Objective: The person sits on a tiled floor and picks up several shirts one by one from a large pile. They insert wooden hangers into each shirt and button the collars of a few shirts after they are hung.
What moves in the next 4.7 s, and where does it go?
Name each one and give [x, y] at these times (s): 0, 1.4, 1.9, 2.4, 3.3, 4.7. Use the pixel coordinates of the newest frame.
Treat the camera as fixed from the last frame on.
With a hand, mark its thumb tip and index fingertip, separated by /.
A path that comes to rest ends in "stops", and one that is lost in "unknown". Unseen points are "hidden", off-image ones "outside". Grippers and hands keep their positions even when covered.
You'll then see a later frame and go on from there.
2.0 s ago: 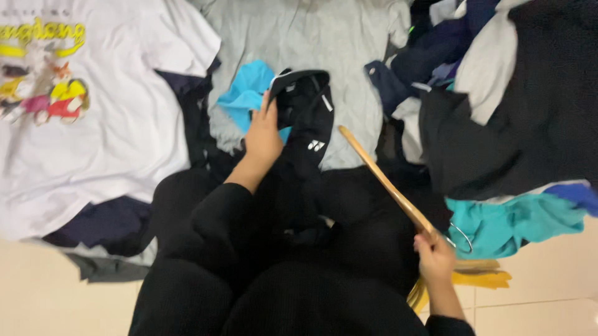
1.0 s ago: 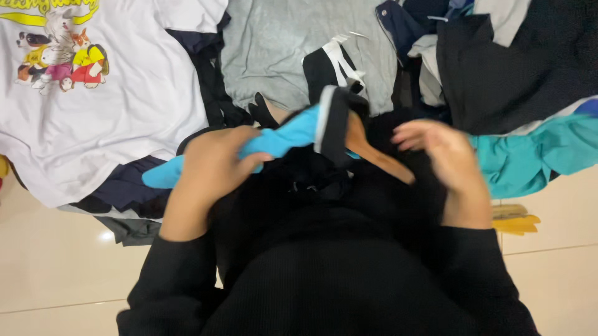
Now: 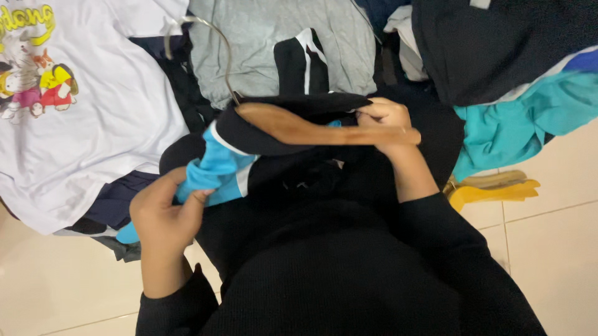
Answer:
black and blue polo shirt: [280, 154] [291, 162] stops
natural wooden hanger: [262, 119] [291, 123] stops
left hand: [211, 188]/[199, 179] [319, 174]/[318, 168] [322, 176]/[320, 173] [326, 178]/[323, 175] [322, 156]/[318, 144] [315, 179]/[315, 177]
right hand: [357, 121]/[356, 119] [333, 169]/[331, 164] [330, 173]/[331, 171] [331, 176]/[334, 177] [317, 167]/[315, 166] [320, 179]/[327, 169]

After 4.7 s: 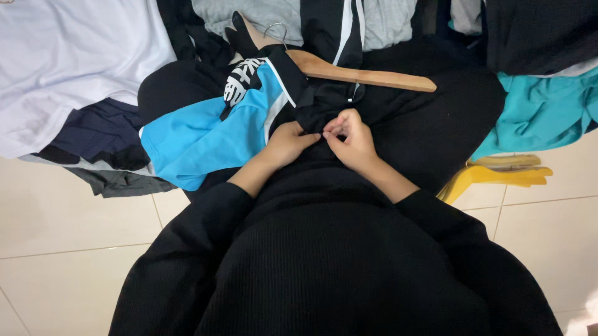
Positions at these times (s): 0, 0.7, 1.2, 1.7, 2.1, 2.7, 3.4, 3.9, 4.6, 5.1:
black and blue polo shirt: [294, 110] [295, 110] [295, 113] [275, 103] [274, 114] [299, 96] [334, 14] [326, 19] [333, 76] [329, 67]
natural wooden hanger: [301, 62] [301, 62] [301, 55] [286, 40] [267, 52] [218, 33] outside outside outside outside
left hand: [322, 140]/[322, 136] [319, 139]/[318, 143] [263, 117]/[250, 95] [262, 102]/[245, 65] [247, 122]/[228, 66] [200, 101]/[168, 70] [305, 23]/outside [304, 112]/[306, 111] [300, 109]/[304, 100] [318, 119]/[313, 114]
right hand: [327, 140]/[338, 129] [324, 139]/[331, 139] [384, 94]/[399, 66] [373, 68]/[391, 61] [319, 81]/[332, 71] [454, 64]/[432, 39] [361, 64]/[361, 41] [348, 104]/[337, 82] [368, 101]/[357, 110] [355, 104]/[353, 103]

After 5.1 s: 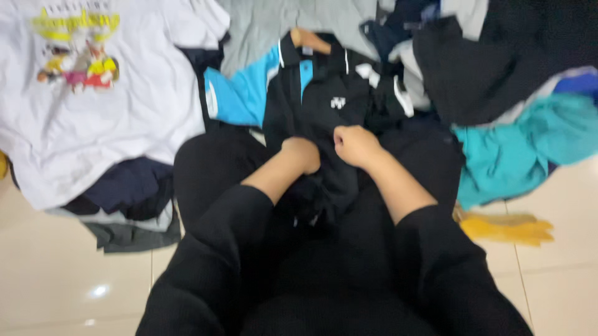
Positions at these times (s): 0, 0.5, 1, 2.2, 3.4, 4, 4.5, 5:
natural wooden hanger: [304, 38] [297, 6] stops
left hand: [311, 161]/[308, 161] [294, 109]/[298, 106] [305, 115]/[305, 109] [316, 93]/[310, 97] [309, 122]/[311, 112] [307, 104]/[309, 101] [311, 106]/[313, 106] [311, 98]/[311, 99]
right hand: [340, 147]/[339, 148] [316, 110]/[314, 108] [316, 115]/[323, 121] [319, 105]/[318, 107] [312, 105]/[321, 112] [317, 107]/[322, 112] [319, 106]/[325, 110] [320, 105]/[319, 106]

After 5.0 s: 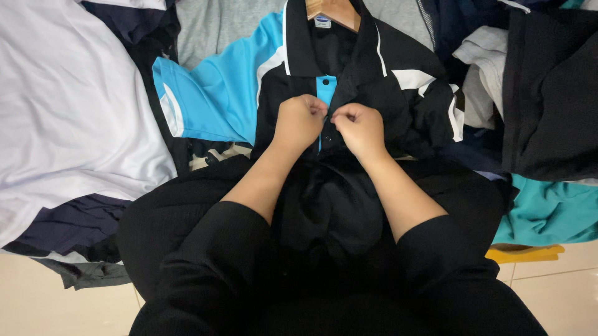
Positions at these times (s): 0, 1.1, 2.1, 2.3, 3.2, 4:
left hand: [326, 113]/[326, 112] [328, 137]/[327, 118] [330, 107]/[329, 96] [339, 105]/[334, 98] [333, 104]/[330, 99] [341, 123]/[347, 99]
right hand: [338, 121]/[335, 120] [333, 115]/[343, 113] [341, 113]/[350, 120] [341, 113]/[344, 115] [344, 115]/[338, 114] [345, 118]/[347, 113]

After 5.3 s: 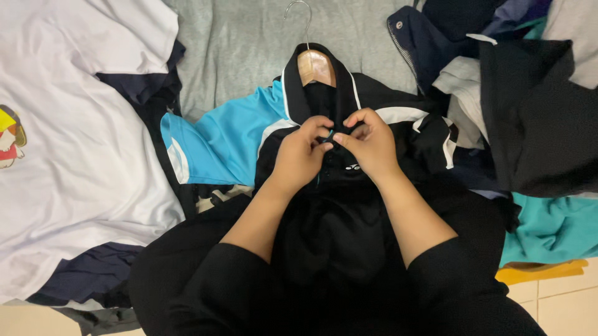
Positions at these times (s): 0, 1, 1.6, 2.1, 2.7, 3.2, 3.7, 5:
black and blue polo shirt: [329, 187] [330, 233] [408, 334] outside [31, 201] stops
natural wooden hanger: [315, 67] [347, 143] [23, 30] outside outside stops
light gray T-shirt: [285, 33] [285, 33] [285, 33] [285, 33] [285, 33] [286, 65] [303, 134] [304, 148]
left hand: [331, 150]/[330, 130] [215, 269]/[198, 276] outside outside [94, 262]/[90, 247] [284, 200]/[284, 187] [263, 167]/[235, 146] [275, 193]/[262, 189]
right hand: [337, 141]/[351, 130] [455, 218]/[485, 209] unknown

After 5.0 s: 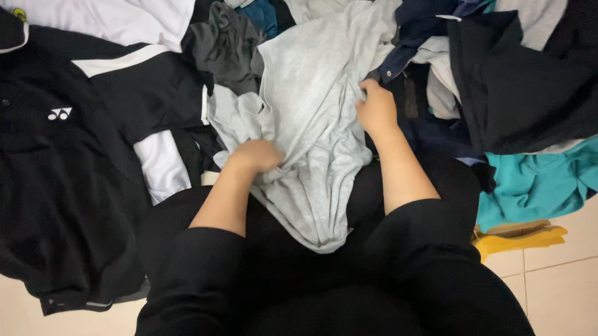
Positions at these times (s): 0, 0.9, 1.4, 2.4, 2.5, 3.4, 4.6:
light gray T-shirt: [308, 126] [316, 142] [307, 151] [286, 131] [291, 130] [327, 142] [311, 150]
yellow hanger: [492, 245] [492, 245] [492, 245] [500, 253] [511, 252] [444, 178] [287, 62]
left hand: [284, 159]/[271, 160] [258, 112]/[246, 118] [278, 136]/[277, 126] [278, 155]/[293, 137] [275, 154]/[282, 141] [283, 140]/[293, 118] [256, 118]/[248, 100]
right hand: [361, 109]/[364, 93] [373, 90]/[382, 86] [478, 143]/[480, 145] [484, 267]/[505, 281] [492, 273]/[514, 281] [432, 205]/[448, 214] [315, 165]/[324, 155]

